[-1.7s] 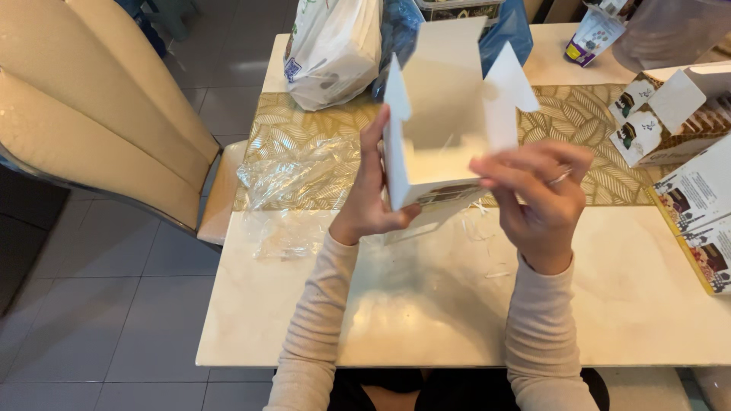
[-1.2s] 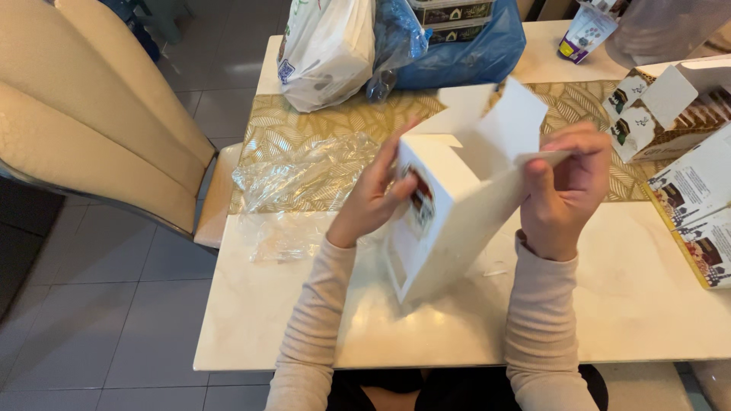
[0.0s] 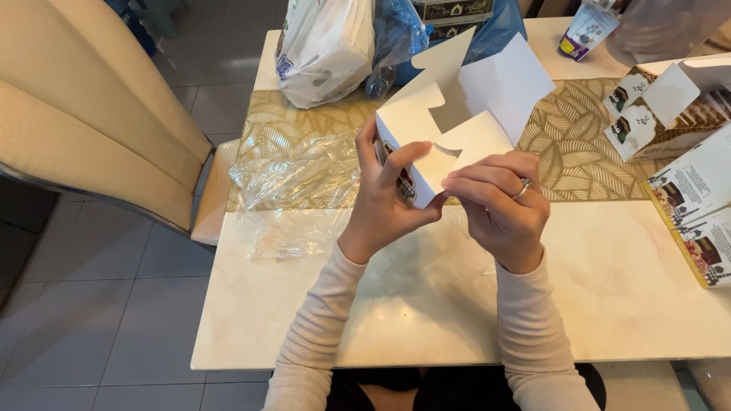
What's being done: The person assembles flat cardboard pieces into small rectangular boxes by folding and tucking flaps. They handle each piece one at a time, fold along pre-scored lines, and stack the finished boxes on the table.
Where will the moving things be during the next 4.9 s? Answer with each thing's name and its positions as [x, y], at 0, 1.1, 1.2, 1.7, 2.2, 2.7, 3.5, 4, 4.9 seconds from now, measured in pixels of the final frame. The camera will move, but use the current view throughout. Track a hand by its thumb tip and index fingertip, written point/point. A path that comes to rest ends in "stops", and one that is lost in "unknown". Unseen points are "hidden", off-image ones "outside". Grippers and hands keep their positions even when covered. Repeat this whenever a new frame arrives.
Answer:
white printed cardboard box: [445, 148] [421, 152] [424, 152] [430, 148] [438, 161] [459, 211] [439, 204] [412, 201] [420, 224]
left hand: [446, 201]/[424, 142] [426, 211]/[436, 149] [425, 212]/[435, 150] [439, 210]/[449, 163] [429, 224]/[447, 160] [410, 237]/[421, 160] [406, 207]/[412, 161] [370, 185]/[386, 129] [366, 183]/[397, 131]
right hand: [448, 183]/[449, 182] [462, 172]/[466, 159] [470, 170]/[474, 152] [464, 163]/[476, 155] [493, 160]/[482, 160] [572, 155]/[545, 109] [497, 168]/[489, 132] [475, 190]/[465, 160] [470, 199]/[477, 188]

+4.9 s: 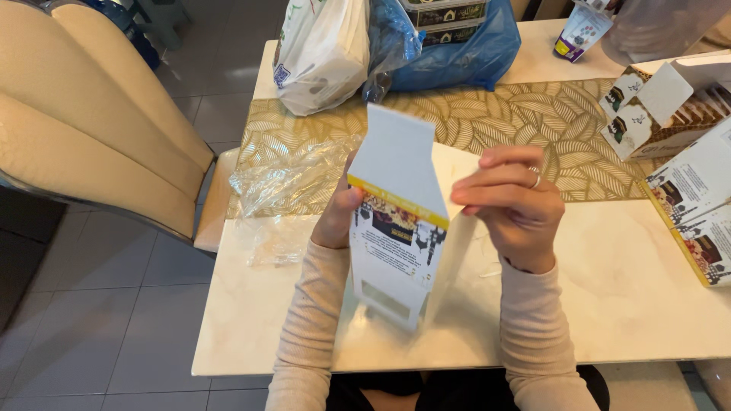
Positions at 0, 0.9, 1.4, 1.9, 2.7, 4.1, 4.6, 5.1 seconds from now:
white printed cardboard box: [409, 228] [433, 196] [430, 193] [420, 165] [408, 165] [414, 186] [412, 189] [413, 193]
left hand: [355, 189]/[386, 137] [422, 253]/[437, 171] [419, 249]/[427, 164] [422, 219]/[398, 141] [423, 197]/[382, 134] [439, 239]/[443, 170] [437, 244]/[447, 174] [440, 244]/[451, 178]
right hand: [457, 202]/[464, 191] [475, 193]/[473, 177] [465, 193]/[464, 185] [472, 182]/[474, 175] [419, 182]/[417, 175] [453, 168]/[458, 160] [461, 172]/[462, 163] [464, 170]/[465, 163]

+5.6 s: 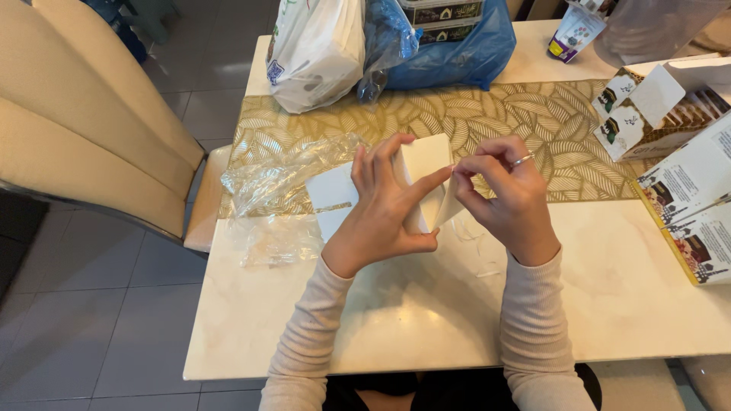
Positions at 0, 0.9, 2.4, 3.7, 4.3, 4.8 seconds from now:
white printed cardboard box: [405, 185] [416, 161] [410, 162] [395, 158] [454, 199] [505, 247]
left hand: [438, 239]/[450, 171] [432, 217]/[400, 148] [437, 233]/[412, 180] [325, 136]/[362, 124] [361, 152]/[397, 136] [411, 179]/[456, 168]
right hand: [458, 172]/[465, 165] [520, 147]/[510, 131] [450, 161]/[464, 136] [532, 156]/[519, 152] [457, 207]/[452, 182] [480, 235]/[492, 197]

